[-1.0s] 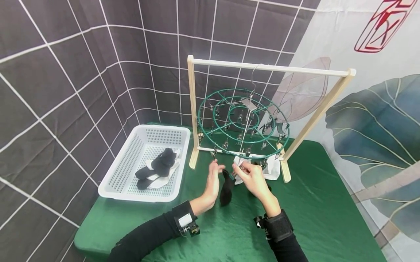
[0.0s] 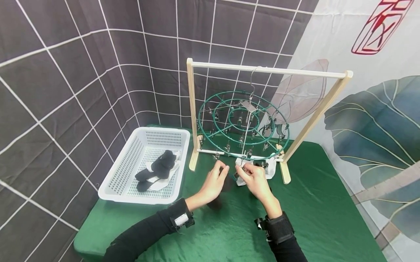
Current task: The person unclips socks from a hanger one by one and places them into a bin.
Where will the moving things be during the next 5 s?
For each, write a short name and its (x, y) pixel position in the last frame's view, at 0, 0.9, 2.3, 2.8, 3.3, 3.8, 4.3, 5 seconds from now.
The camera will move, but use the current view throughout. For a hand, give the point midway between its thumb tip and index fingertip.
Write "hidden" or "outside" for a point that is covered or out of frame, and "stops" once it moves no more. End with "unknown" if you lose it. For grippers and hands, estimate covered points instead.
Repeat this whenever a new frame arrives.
black sock: (217, 199) (167, 167) (168, 169) (164, 161) stops
left hand: (230, 169) (183, 144) (178, 148) (198, 136) (236, 157) (227, 151) (223, 146) (224, 144)
right hand: (246, 174) (247, 174) (249, 174) (249, 175) (247, 175) (250, 175) (253, 171) (250, 175)

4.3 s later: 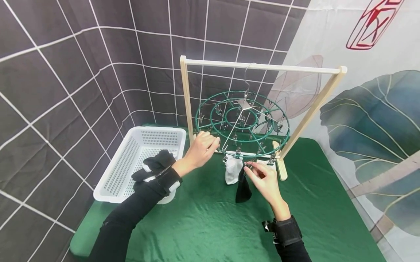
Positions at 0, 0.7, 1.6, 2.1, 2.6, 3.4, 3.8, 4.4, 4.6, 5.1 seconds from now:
black sock: (243, 189) (236, 190) (219, 190) (214, 188) (195, 179) (162, 162) (164, 165) (164, 165) (163, 165) (156, 160)
left hand: (219, 144) (220, 142) (229, 184) (222, 181) (209, 167) (167, 151) (168, 157) (168, 154) (170, 147) (199, 135)

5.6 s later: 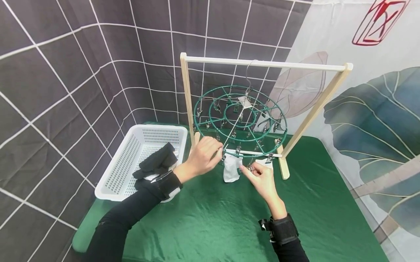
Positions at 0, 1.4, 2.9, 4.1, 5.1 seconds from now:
white sock: (232, 168) (229, 178) (216, 182) (171, 156) (168, 154)
left hand: (224, 148) (225, 148) (224, 173) (183, 145) (168, 150)
right hand: (250, 174) (238, 158) (242, 158) (247, 160) (246, 160)

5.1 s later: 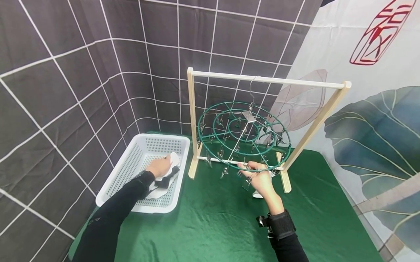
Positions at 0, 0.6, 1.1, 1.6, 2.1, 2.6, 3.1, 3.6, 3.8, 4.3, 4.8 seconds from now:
white sock: (260, 193) (260, 193) (260, 193) (260, 193) (257, 190) (261, 191) (253, 206) (253, 208) (249, 207) (242, 204) (240, 200)
left hand: (170, 158) (175, 156) (203, 144) (235, 163) (230, 160) (229, 158) (241, 164) (235, 163) (233, 162) (232, 166) (229, 179)
right hand: (247, 171) (247, 171) (248, 171) (245, 171) (267, 173) (268, 175) (258, 179) (263, 181) (259, 182) stops

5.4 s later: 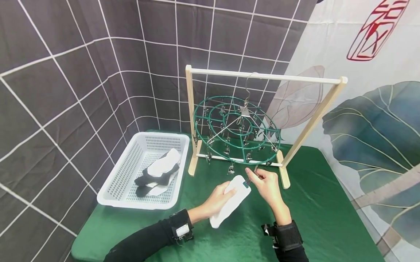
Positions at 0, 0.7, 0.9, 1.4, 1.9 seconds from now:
white sock: (230, 202) (201, 187) (184, 172) (168, 163) hidden
left hand: (239, 189) (215, 173) (196, 156) (166, 155) unknown

